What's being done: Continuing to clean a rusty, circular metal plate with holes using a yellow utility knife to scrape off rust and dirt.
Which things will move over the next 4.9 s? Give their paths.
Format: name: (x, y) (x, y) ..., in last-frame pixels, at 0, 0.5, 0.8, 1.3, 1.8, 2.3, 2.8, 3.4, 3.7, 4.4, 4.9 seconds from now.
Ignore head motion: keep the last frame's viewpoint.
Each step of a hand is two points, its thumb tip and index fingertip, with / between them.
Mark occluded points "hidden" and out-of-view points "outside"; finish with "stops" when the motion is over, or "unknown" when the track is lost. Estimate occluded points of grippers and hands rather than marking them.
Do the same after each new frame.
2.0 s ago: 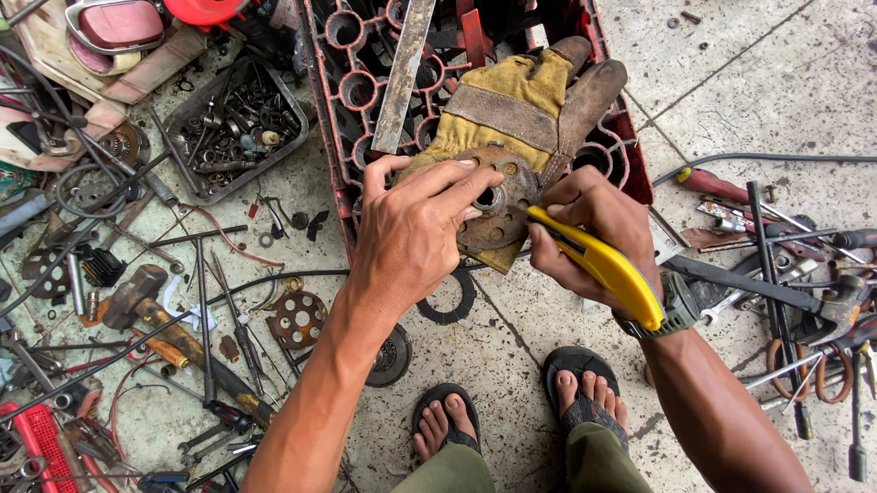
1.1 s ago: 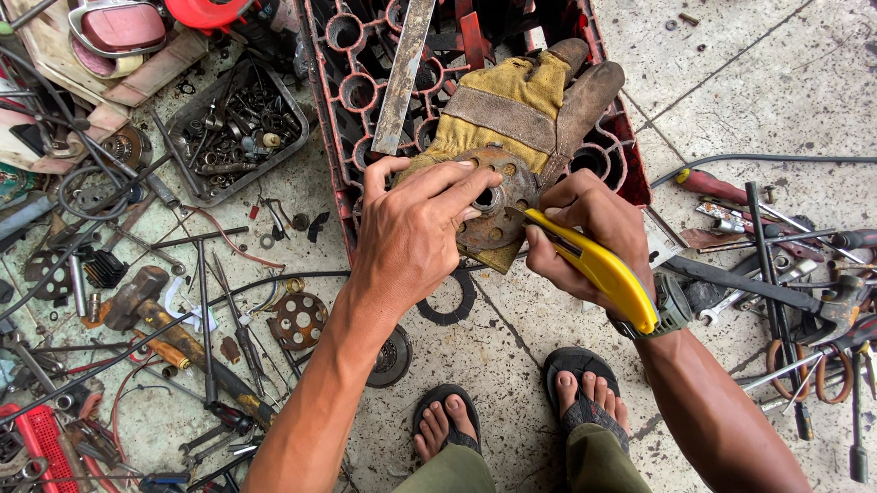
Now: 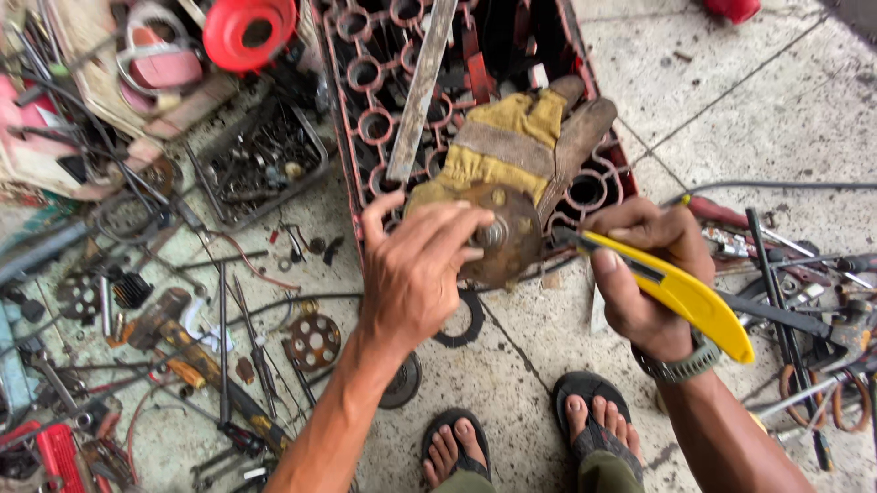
rusty round metal plate with holes: (492, 234) (497, 258) (478, 252) (474, 242) stops
yellow utility knife: (665, 288) (684, 315) (624, 308) (580, 285) (576, 275) stops
left hand: (476, 236)/(488, 217) (466, 261)/(489, 244) (475, 258)/(475, 233) (474, 255)/(478, 224) stops
right hand: (605, 254)/(637, 251) (613, 285)/(645, 274) (553, 280)/(577, 261) (514, 263)/(521, 248) stops

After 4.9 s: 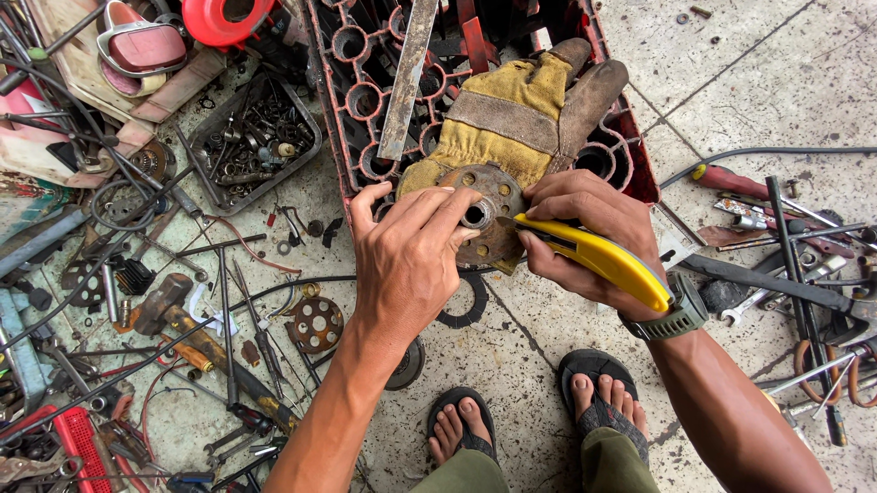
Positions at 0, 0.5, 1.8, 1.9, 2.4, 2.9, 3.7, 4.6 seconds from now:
yellow utility knife: (596, 253) (595, 252) (586, 243) (592, 230) (587, 232) (600, 228) (599, 232) (615, 220)
left hand: (477, 225)/(479, 196) (472, 227)/(479, 196) (445, 215)/(477, 192) (445, 216)/(477, 193) (436, 212)/(475, 193) (436, 213)/(475, 195) (467, 225)/(481, 189) (488, 220)/(488, 185)
right hand: (518, 232)/(530, 220) (518, 232)/(525, 219) (499, 233)/(517, 219) (506, 222)/(526, 211) (498, 225)/(518, 217) (515, 211)/(534, 203) (514, 226)/(533, 210) (546, 216)/(566, 200)

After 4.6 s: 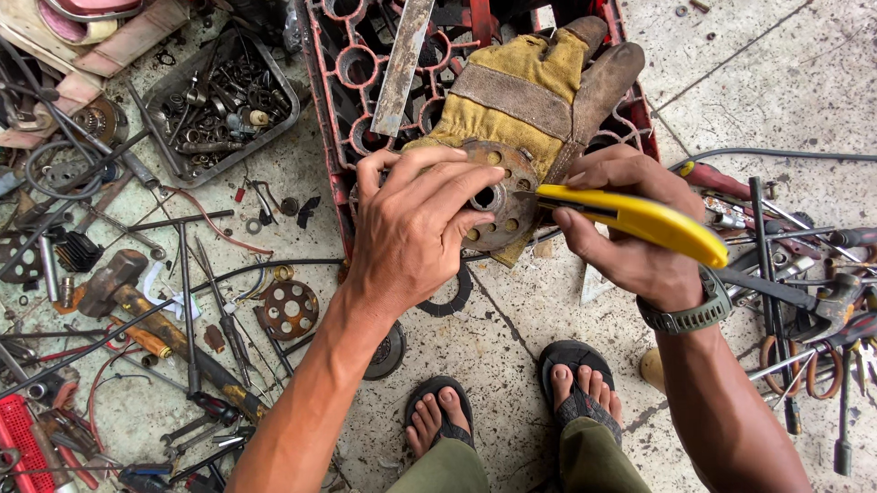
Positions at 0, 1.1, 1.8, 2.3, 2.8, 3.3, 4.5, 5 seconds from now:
left hand: (495, 209)/(499, 171) (479, 205)/(501, 176) (480, 207)/(500, 174) (479, 208)/(499, 175) (476, 206)/(502, 173) stops
right hand: (557, 208)/(580, 192) (552, 215)/(565, 197) (557, 209)/(572, 193) (554, 210)/(568, 196) (554, 211)/(568, 195) (557, 201)/(570, 177) (556, 193)/(564, 175) (554, 201)/(568, 182)

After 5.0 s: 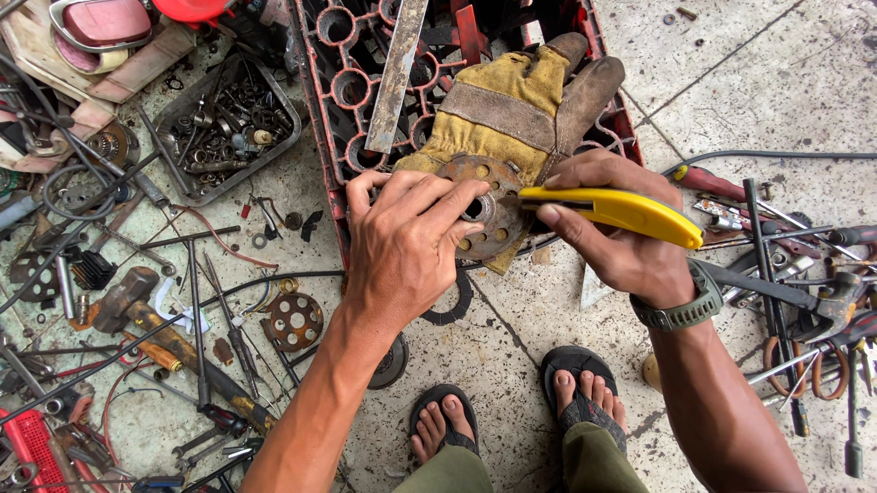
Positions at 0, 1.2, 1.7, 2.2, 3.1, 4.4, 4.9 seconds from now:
yellow utility knife: (611, 210) (610, 210) (611, 209) (643, 210) (624, 238) (611, 268) (604, 287)
left hand: (463, 217)/(488, 185) (466, 218)/(488, 185) (472, 218)/(489, 187) (501, 218)/(488, 190) (478, 222)/(492, 184) (480, 215)/(491, 187) (478, 213)/(491, 185)
right hand: (540, 210)/(554, 191) (541, 208)/(554, 192) (542, 208)/(554, 194) (577, 203)/(592, 183) (554, 225)/(561, 212) (546, 250)/(562, 235) (538, 264)/(559, 248)

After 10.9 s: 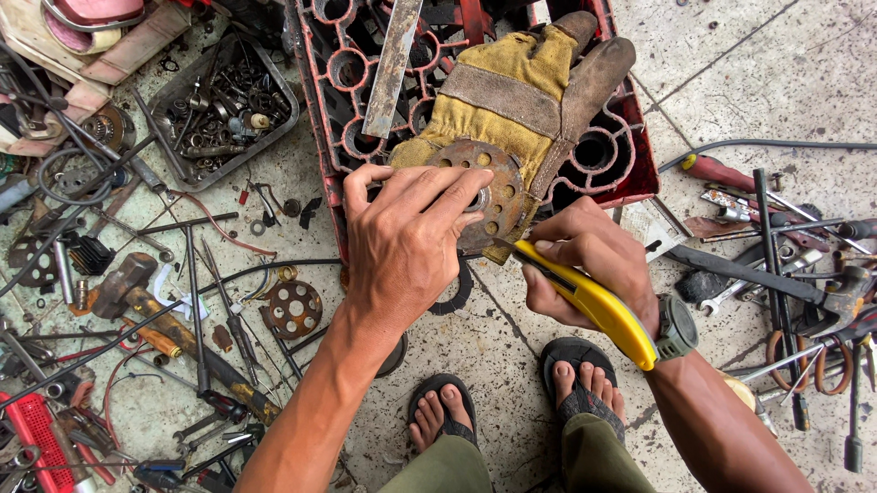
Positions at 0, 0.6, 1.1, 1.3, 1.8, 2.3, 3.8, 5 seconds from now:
rusty round metal plate with holes: (473, 196) (472, 196) (473, 195) (472, 196) (458, 187) (452, 187) (490, 179) (491, 184)
yellow utility knife: (593, 299) (594, 298) (592, 301) (593, 300) (659, 266) (646, 274) (614, 273) (628, 244)
left hand: (480, 206)/(489, 176) (479, 206)/(490, 176) (479, 204)/(491, 175) (480, 206)/(489, 176) (470, 183)/(487, 169) (467, 202)/(447, 168) (516, 197)/(508, 167) (514, 201)/(508, 167)
right hand: (525, 270)/(551, 263) (528, 263)/(557, 260) (525, 267)/(555, 267) (525, 267)/(558, 262) (593, 232)/(611, 214) (582, 239)/(597, 222) (542, 236)/(559, 222) (547, 221)/(570, 215)

